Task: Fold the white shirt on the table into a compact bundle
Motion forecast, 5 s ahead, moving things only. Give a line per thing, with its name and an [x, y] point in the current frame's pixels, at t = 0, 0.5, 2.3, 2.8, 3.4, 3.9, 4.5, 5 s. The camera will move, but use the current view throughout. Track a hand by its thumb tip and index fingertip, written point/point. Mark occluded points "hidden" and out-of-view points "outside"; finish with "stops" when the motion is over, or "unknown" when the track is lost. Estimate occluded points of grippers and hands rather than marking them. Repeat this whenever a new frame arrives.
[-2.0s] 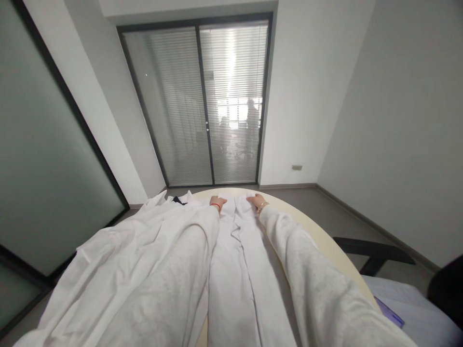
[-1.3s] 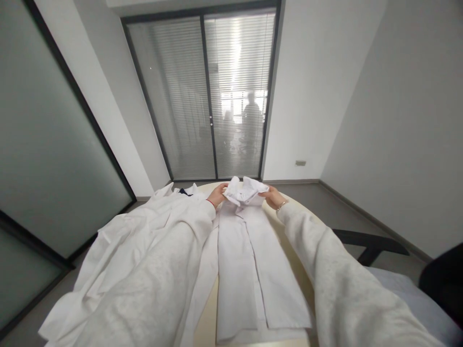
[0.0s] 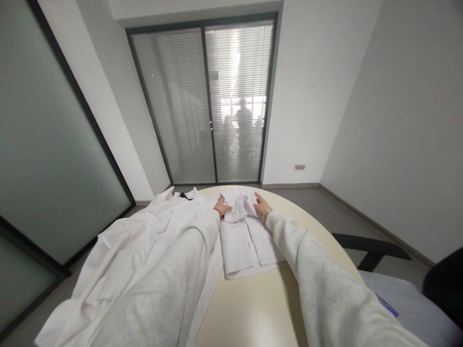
white shirt: [246, 231] [250, 233] [250, 244] [247, 239] [248, 243] [247, 240] stops
left hand: [234, 209]/[230, 197] [233, 213]/[231, 195] [230, 214]/[226, 210] [228, 214]/[223, 198] [233, 253]/[229, 228] [228, 237]/[232, 227] [225, 235]/[228, 230] [229, 275]/[228, 266]
right hand: [252, 206]/[252, 192] [268, 214]/[259, 201] [262, 229]/[264, 223] [265, 224]/[263, 212] [274, 251]/[268, 223] [269, 236]/[261, 224] [270, 230]/[266, 224] [283, 263]/[274, 252]

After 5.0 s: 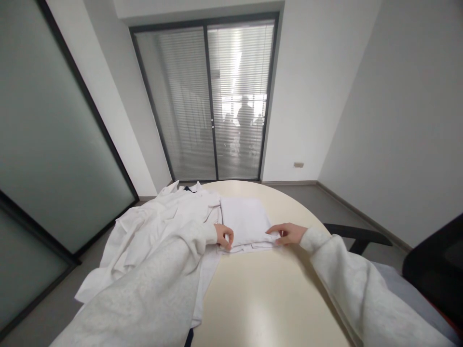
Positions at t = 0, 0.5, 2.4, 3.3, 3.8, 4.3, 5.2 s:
left hand: [231, 250]/[230, 244] [231, 248]/[231, 254] [229, 214]/[227, 204] [227, 220]/[228, 211] [224, 216]/[226, 205] [224, 214]/[222, 213] [221, 213]/[223, 211]
right hand: [277, 241]/[269, 234] [250, 254]/[244, 227] [258, 212]/[260, 205] [263, 216]/[265, 202] [264, 217]/[263, 206] [264, 213]/[263, 212] [265, 215]/[267, 216]

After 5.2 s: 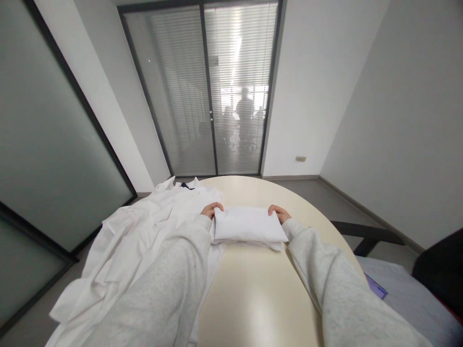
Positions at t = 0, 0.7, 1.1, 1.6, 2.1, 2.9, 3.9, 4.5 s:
white shirt: [248, 227] [242, 229] [240, 230] [242, 235] [240, 231] [296, 210] [298, 205] [303, 207]
left hand: [219, 213]/[221, 210] [224, 213]/[229, 210] [223, 226]/[229, 216] [244, 229]/[245, 215] [235, 225]/[235, 213] [223, 212]/[224, 208] [225, 214]/[224, 212] [227, 213]/[226, 212]
right hand: [268, 215]/[270, 215] [250, 226]/[244, 215] [249, 236]/[243, 218] [241, 233]/[241, 216] [242, 239]/[240, 217] [287, 210]/[298, 203] [285, 198]/[293, 189] [282, 208]/[289, 197]

